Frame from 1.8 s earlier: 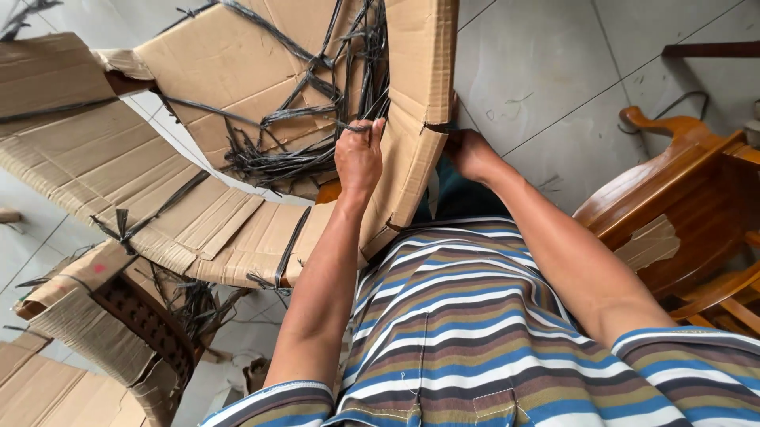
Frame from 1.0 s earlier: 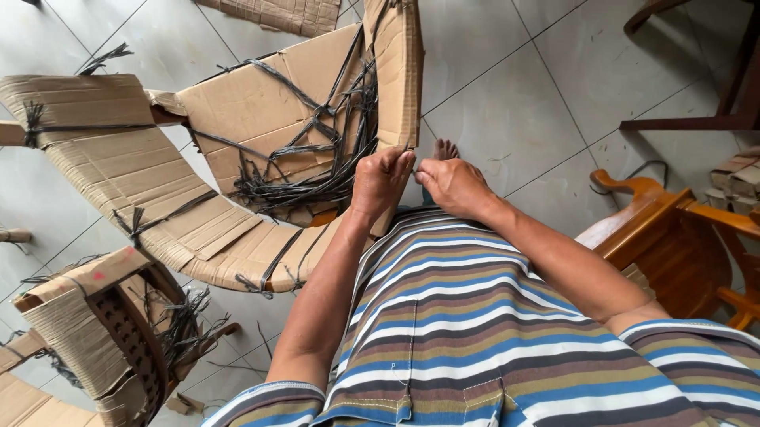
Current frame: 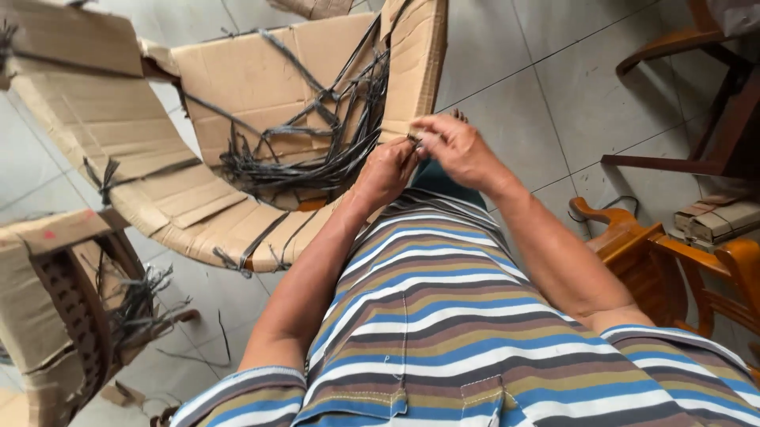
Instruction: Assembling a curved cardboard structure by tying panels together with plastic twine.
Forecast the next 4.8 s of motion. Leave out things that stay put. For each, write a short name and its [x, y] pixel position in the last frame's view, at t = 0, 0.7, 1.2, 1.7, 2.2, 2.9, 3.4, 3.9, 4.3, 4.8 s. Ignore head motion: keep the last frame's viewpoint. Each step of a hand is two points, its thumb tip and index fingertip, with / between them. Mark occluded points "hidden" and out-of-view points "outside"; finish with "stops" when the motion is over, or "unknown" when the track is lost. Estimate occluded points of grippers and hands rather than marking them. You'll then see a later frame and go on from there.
dark plastic twine strand: [413, 139] [420, 143] [412, 141] [403, 140] [404, 150] [406, 145] [405, 150] [410, 151] [411, 152] [400, 147]
left hand: [422, 152]/[410, 164] [408, 140]/[400, 154] [409, 135]/[403, 150] [406, 125]/[395, 145] [394, 125]/[390, 113] [403, 149]/[399, 160] [385, 145]/[387, 161] [390, 135]/[381, 144] [398, 158]/[397, 153] [392, 153]/[385, 155]
right hand: [423, 135]/[411, 123] [445, 141]/[439, 138] [414, 150]/[416, 126] [403, 154]/[404, 146] [409, 153]/[406, 159] [414, 146]/[411, 148] [433, 154]/[430, 158] [430, 155]/[430, 160] [432, 151]/[431, 154] [407, 147]/[414, 151]

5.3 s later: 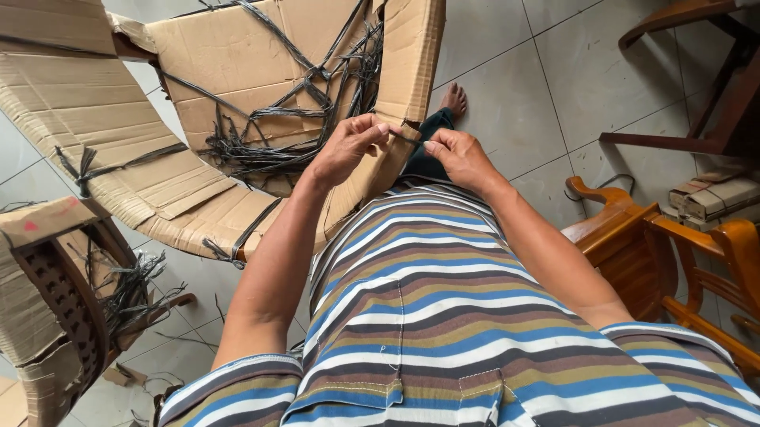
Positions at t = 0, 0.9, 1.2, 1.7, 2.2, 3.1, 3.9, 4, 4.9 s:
dark plastic twine strand: [407, 138] [401, 120] [396, 120] [395, 118] [397, 115] [398, 122] [398, 125] [397, 122] [404, 134]
left hand: [389, 125]/[387, 136] [409, 133]/[405, 134] [405, 129]/[401, 132] [400, 120]/[399, 125] [395, 123]/[386, 105] [401, 134]/[392, 108] [399, 134]/[397, 133] [400, 134]/[397, 135] [386, 146]/[382, 141]
right hand: [427, 142]/[426, 151] [416, 120]/[401, 114] [408, 124]/[402, 122] [399, 132]/[405, 128] [403, 124]/[406, 120] [400, 132]/[402, 132] [405, 127]/[402, 130] [405, 127]/[402, 129] [423, 129]/[426, 135]

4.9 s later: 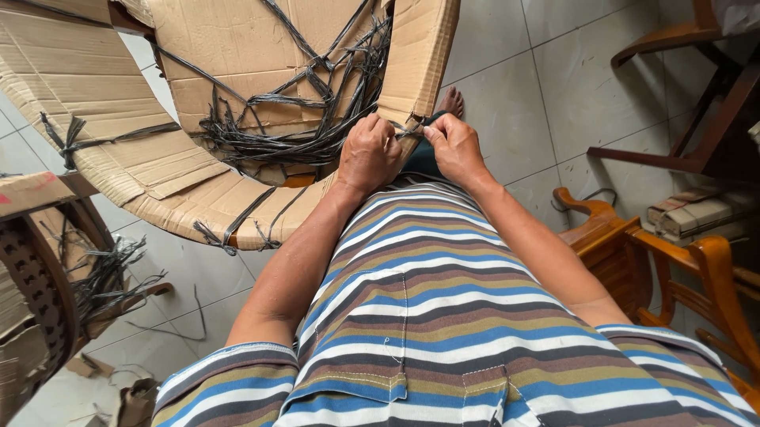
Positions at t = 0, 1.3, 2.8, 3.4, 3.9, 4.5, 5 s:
dark plastic twine strand: hidden [326, 79] [250, 80] [303, 109] [318, 173] [318, 166] [319, 174]
left hand: [391, 142]/[388, 137] [295, 195]/[296, 201] [307, 197]/[303, 200] [287, 170]/[311, 157] [197, 180]/[219, 179] [128, 242]/[166, 242] [120, 291]/[158, 308]
right hand: [427, 129]/[429, 134] [329, 77]/[338, 80] [259, 60]/[264, 80] [323, 110]/[313, 127] [409, 156]/[419, 175] [517, 46]/[530, 75] outside/[555, 26]

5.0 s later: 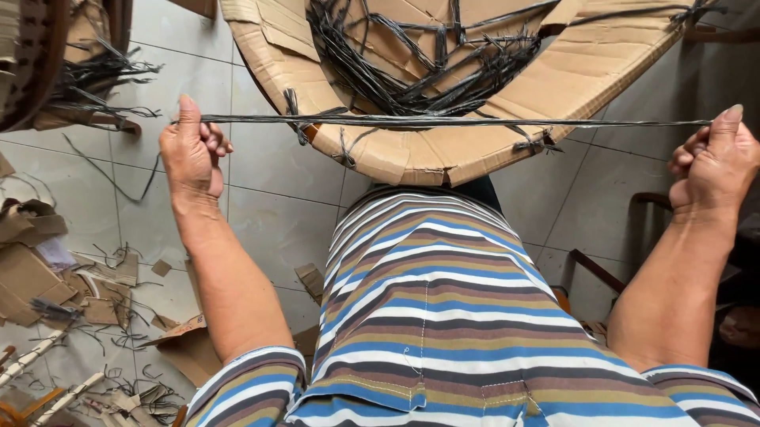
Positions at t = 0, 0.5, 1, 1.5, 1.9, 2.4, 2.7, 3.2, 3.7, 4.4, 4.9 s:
dark plastic twine strand: [457, 121] [437, 137] [468, 122] [487, 134] [504, 144] [468, 130] [465, 150] [514, 192] [529, 272] [445, 196] [407, 122]
left hand: [184, 97]/[205, 140] [169, 71]/[182, 106] [196, 18]/[204, 59] [274, 25]/[274, 38] [500, 160]/[506, 126] [461, 102]/[456, 105] [428, 103]/[422, 108] [449, 130]/[446, 134] [447, 162]/[420, 174] [426, 128]/[416, 128] [422, 131]/[412, 144]
right hand: [739, 104]/[714, 137] [720, 165]/[696, 196] [756, 188]/[714, 205] unknown

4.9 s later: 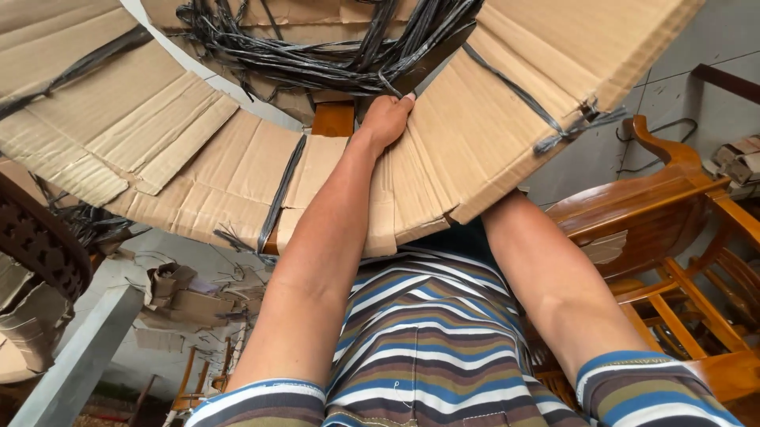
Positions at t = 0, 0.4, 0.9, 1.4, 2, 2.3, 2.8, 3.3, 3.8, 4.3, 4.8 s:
dark plastic twine strand: [391, 87] [400, 56] [483, 149] [463, 203] [506, 234] [525, 236] [491, 205] [481, 197] stops
left hand: [412, 99]/[409, 115] [416, 73]/[399, 101] [481, 185]/[468, 189] [495, 237]/[494, 237] [509, 229]/[488, 239] [501, 211]/[489, 217] [483, 197]/[473, 204] [504, 168]/[471, 181] [473, 180]/[480, 151] [465, 211]/[460, 201] [456, 207]/[440, 207]
right hand: [446, 159]/[442, 157] [442, 169]/[441, 173] [500, 201]/[488, 203] [506, 249]/[503, 251] [540, 254]/[522, 253] [578, 264]/[551, 271] [491, 245]/[515, 202] [483, 219]/[490, 209] [478, 209]/[470, 201] [487, 203]/[482, 193] [513, 210]/[505, 213]

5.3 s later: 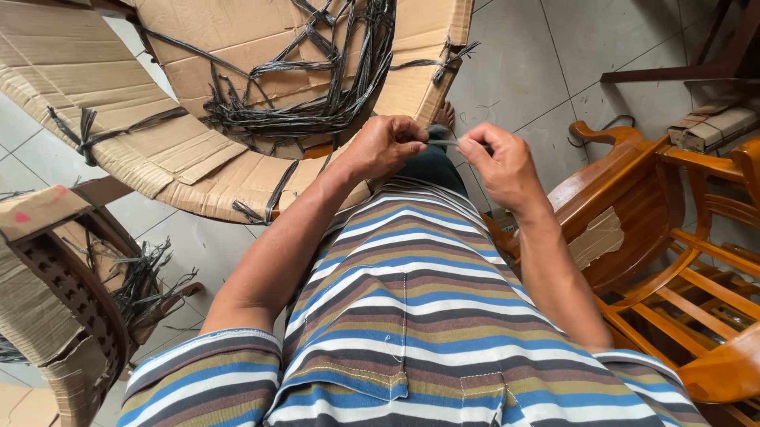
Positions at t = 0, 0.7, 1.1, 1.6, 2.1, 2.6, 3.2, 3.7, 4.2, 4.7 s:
dark plastic twine strand: [439, 142] [413, 113] [412, 112] [403, 105] [407, 120] [411, 129] [411, 127] [415, 133] [406, 137] [406, 137]
left hand: [428, 148]/[427, 139] [420, 135]/[420, 134] [420, 127]/[421, 132] [408, 117]/[410, 115] [408, 135]/[401, 100] [411, 142]/[411, 105] [406, 138]/[412, 130] [406, 135]/[400, 137] [388, 146]/[385, 131] [357, 172]/[352, 167]
right hand: [459, 139]/[460, 151] [427, 124]/[413, 120] [430, 129]/[417, 128] [413, 125]/[414, 125] [417, 123]/[410, 119] [414, 130]/[412, 130] [417, 130]/[411, 133] [424, 127]/[426, 129] [462, 133]/[462, 120] [480, 95]/[476, 87]

